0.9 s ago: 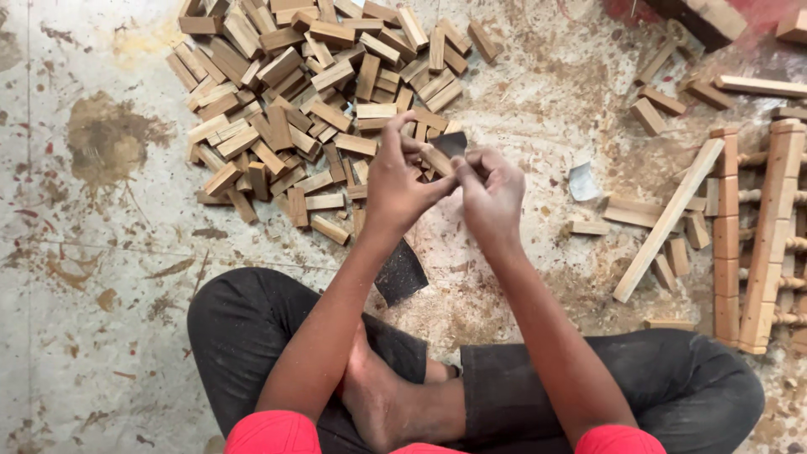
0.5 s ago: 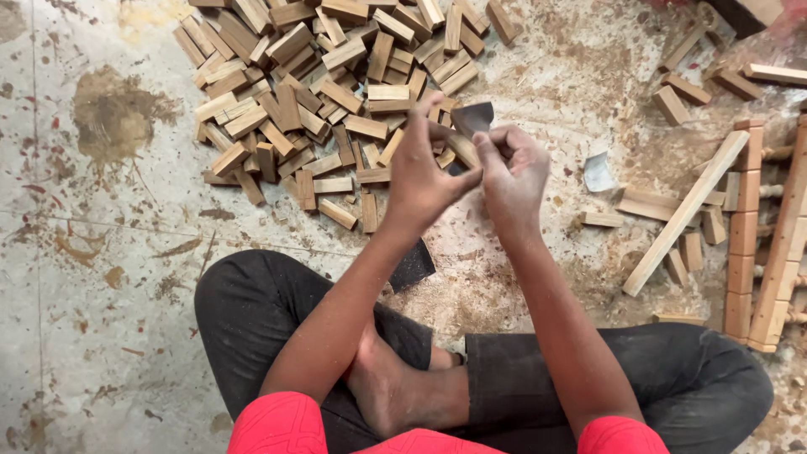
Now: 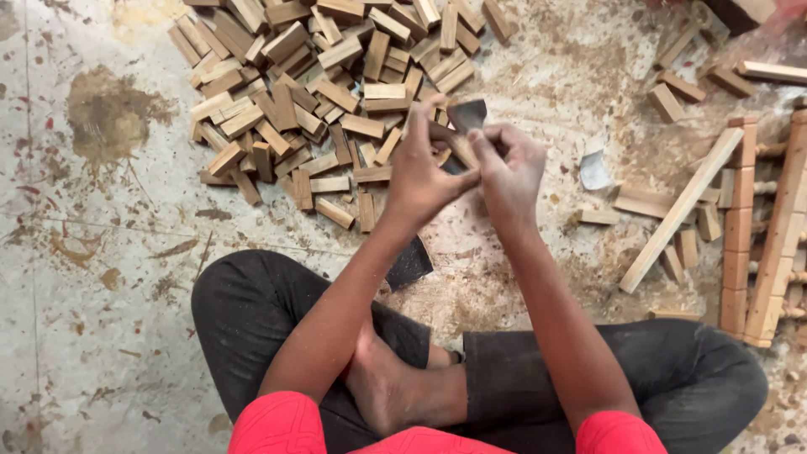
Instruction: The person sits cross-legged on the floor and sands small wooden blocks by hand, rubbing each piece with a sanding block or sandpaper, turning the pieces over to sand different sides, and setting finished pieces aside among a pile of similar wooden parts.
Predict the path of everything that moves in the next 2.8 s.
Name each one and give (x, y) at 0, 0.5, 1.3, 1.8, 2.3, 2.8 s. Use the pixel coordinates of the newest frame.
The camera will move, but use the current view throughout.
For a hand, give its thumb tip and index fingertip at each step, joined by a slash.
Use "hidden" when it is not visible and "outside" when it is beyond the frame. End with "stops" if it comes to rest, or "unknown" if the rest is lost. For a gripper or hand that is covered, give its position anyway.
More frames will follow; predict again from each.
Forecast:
small wooden block: (463, 150) (445, 131) (446, 139) (444, 130) (439, 133) (434, 136)
small dark piece of sandpaper: (468, 117) (472, 116) (468, 137) (467, 132) (452, 148) (464, 136)
left hand: (481, 162)/(432, 93) (466, 145)/(425, 98) (452, 148)/(437, 108) (455, 155)/(449, 113) (455, 161)/(449, 113) (455, 171)/(447, 128)
right hand: (475, 137)/(469, 145) (476, 136)/(473, 147) (468, 138)/(466, 145) (475, 141)/(467, 138) (479, 156)/(473, 151) (480, 141)/(475, 155)

